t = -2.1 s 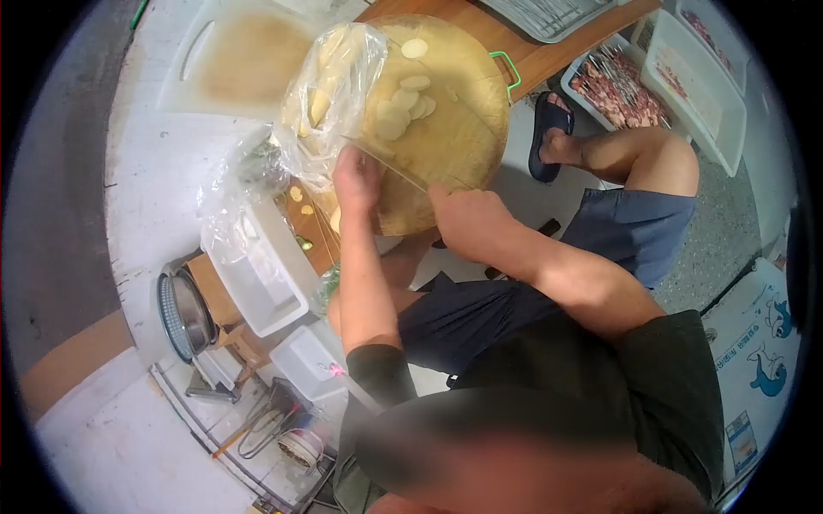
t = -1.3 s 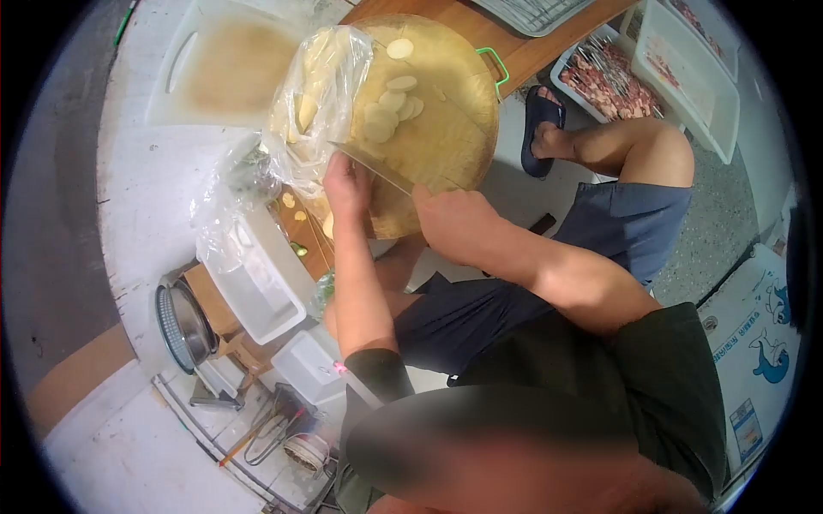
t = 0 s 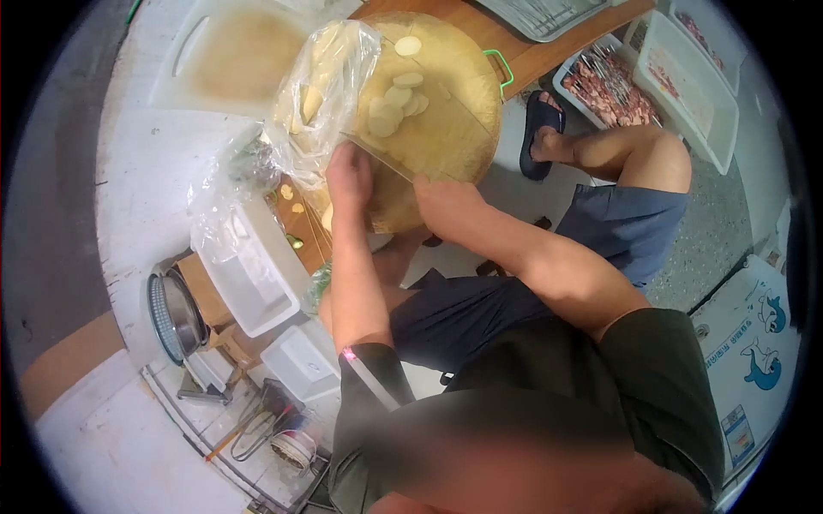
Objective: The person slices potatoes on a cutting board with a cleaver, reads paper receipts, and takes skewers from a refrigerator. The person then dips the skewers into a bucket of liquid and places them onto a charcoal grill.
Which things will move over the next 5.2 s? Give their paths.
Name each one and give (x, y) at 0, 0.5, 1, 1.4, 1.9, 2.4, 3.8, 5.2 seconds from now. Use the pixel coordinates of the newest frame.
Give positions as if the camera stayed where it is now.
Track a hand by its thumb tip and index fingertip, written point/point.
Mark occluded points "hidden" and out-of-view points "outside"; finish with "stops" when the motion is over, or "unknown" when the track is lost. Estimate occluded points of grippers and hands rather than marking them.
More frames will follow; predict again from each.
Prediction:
steel cleaver with wooden handle: (383, 158) (403, 142) (419, 103) (392, 169) (384, 164) (382, 162) (408, 107) (392, 151)
left hand: (361, 152)/(359, 144) (363, 152)/(360, 144) (367, 150)/(364, 139) (364, 158)/(363, 150) (365, 158)/(362, 147) (364, 158)/(363, 145) (384, 155)/(361, 135) (371, 153)/(372, 143)
right hand: (436, 207)/(433, 191) (435, 179)/(441, 173) (439, 144)/(447, 144) (438, 209)/(444, 199) (442, 220)/(439, 202) (434, 214)/(434, 197) (441, 144)/(448, 140) (449, 201)/(447, 187)

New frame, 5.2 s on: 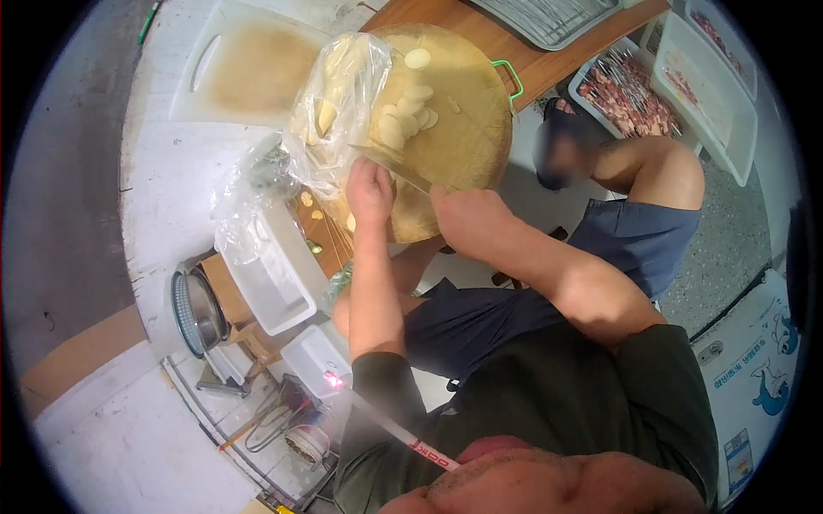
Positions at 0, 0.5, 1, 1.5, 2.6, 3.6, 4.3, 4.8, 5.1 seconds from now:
steel cleaver with wooden handle: (397, 170) (400, 166) (412, 148) (412, 142) (398, 174) (416, 162) (438, 116) (458, 210) (431, 204)
left hand: (381, 167)/(382, 158) (379, 164)/(379, 157) (382, 163)/(380, 154) (380, 166)/(378, 158) (379, 168)/(380, 161) (385, 169)/(379, 158) (392, 171)/(375, 155) (388, 176)/(372, 151) (380, 170)/(362, 146)
right hand: (452, 218)/(451, 205) (442, 206)/(444, 196) (438, 187)/(446, 182) (448, 193)/(459, 184) (452, 225)/(452, 214) (445, 204)/(452, 196) (467, 160)/(471, 165) (510, 230)/(500, 206) (483, 222)/(470, 201)

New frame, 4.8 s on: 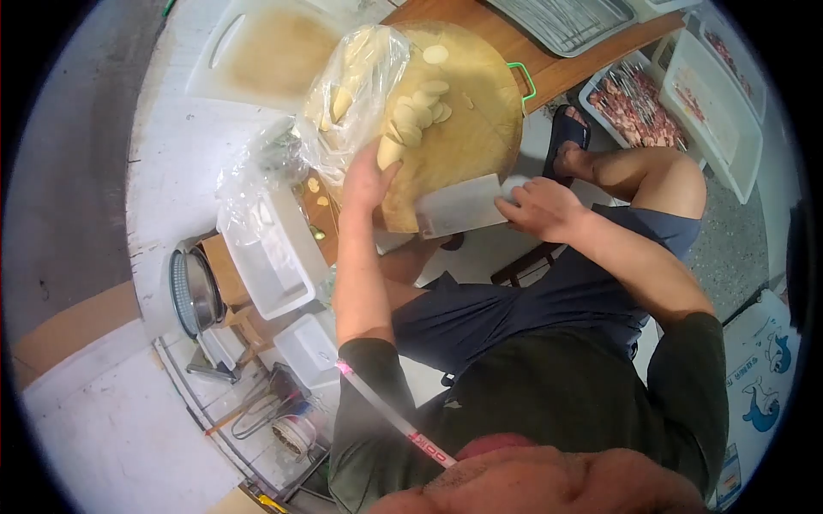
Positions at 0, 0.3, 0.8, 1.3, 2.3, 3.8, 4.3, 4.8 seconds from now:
steel cleaver with wooden handle: (463, 206) (437, 198) (429, 185) (444, 183) (444, 183) hidden hidden hidden
peeled potato: (388, 152) (384, 146) (373, 163) (373, 163) (373, 163) hidden hidden hidden
small potato scrap: (467, 102) (467, 102) (467, 102) (449, 101) hidden hidden hidden hidden
left hand: (399, 164)/(386, 139) (391, 158)/(376, 134) (379, 182)/(362, 163) (471, 109)/(452, 106) (296, 192)/(294, 192) (337, 136)/(326, 151) unknown
right hand: (516, 225)/(507, 201) (489, 216)/(478, 194) (481, 197)/(479, 184) (575, 155)/(578, 140) (576, 144)/(577, 127) unknown

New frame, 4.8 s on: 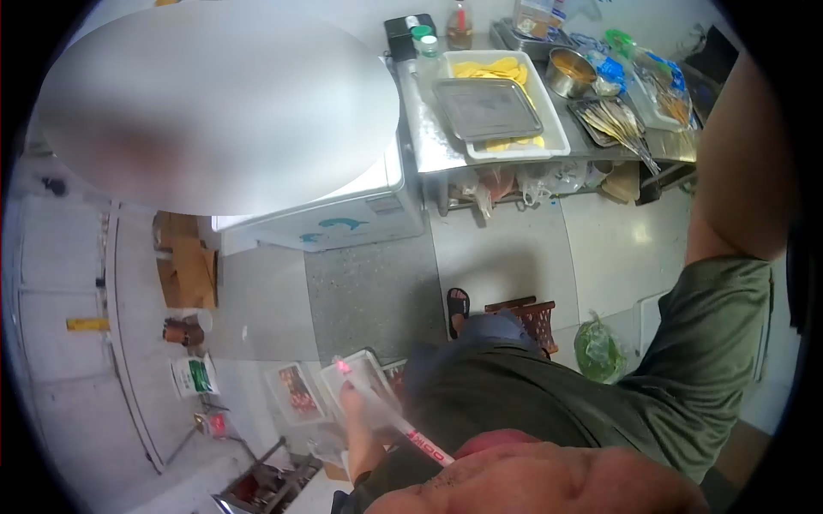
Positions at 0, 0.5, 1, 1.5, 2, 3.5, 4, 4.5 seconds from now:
white paper receipt: (413, 23) (413, 23) (413, 23) (415, 18) (393, 8) (198, 276) (159, 317) (175, 273)
left hand: (357, 379)/(357, 380) (346, 225)/(344, 228) (392, 36)/(393, 44) (411, 25)/(409, 30) (387, 11)/(390, 12) (199, 284)/(201, 280) (162, 323)/(163, 322) (175, 279)/(177, 279)
right hand: (775, 157)/(635, 32) outside outside (624, 177)/(621, 180) (607, 188)/(605, 194) (268, 197)/(269, 192) (207, 258)/(209, 253) (135, 244)/(137, 240)

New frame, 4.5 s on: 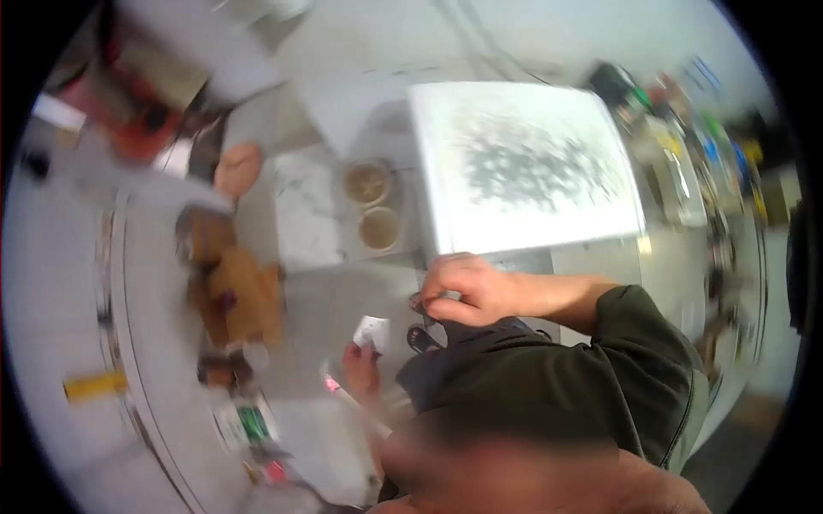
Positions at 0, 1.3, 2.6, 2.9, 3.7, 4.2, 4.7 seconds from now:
white paper receipt: (372, 334) (633, 95) (670, 101) (696, 157) (683, 178) (654, 212) (587, 268)
white paper receipt: hidden (648, 85) (692, 111) (716, 170) (703, 192) (662, 213) (597, 266)
left hand: (369, 344)/(369, 343) (630, 92)/(633, 95) (671, 98)/(669, 96) (698, 153)/(694, 152) (681, 175)/(680, 174) (646, 206)/(642, 204) (579, 271)/(568, 268)
right hand: (434, 311)/(431, 299) (698, 288)/(694, 286) (712, 233)/(710, 230) (721, 198)/(715, 192) (698, 189)/(693, 190) (662, 204)/(660, 212) (591, 259)/(585, 261)

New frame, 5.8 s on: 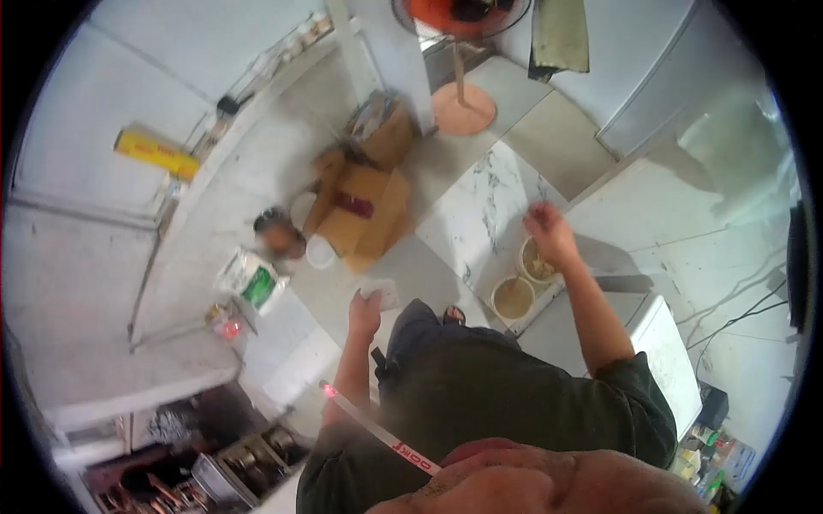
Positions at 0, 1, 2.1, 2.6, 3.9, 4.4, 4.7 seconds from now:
white paper receipt: (379, 294) hidden hidden (537, 42) outside (220, 12) (204, 27)
white paper receipt: (381, 296) hidden hidden (537, 42) outside (220, 12) (204, 27)
left hand: (376, 292)/(374, 290) (521, 77)/(516, 75) (548, 68)/(546, 72) (534, 39)/(535, 46) outside (218, 13)/(220, 15) (185, 41)/(187, 41)
right hand: (527, 220)/(534, 210) (539, 41)/(529, 43) (588, 18)/(590, 19) outside outside (219, 10)/(218, 13) (203, 25)/(203, 28)

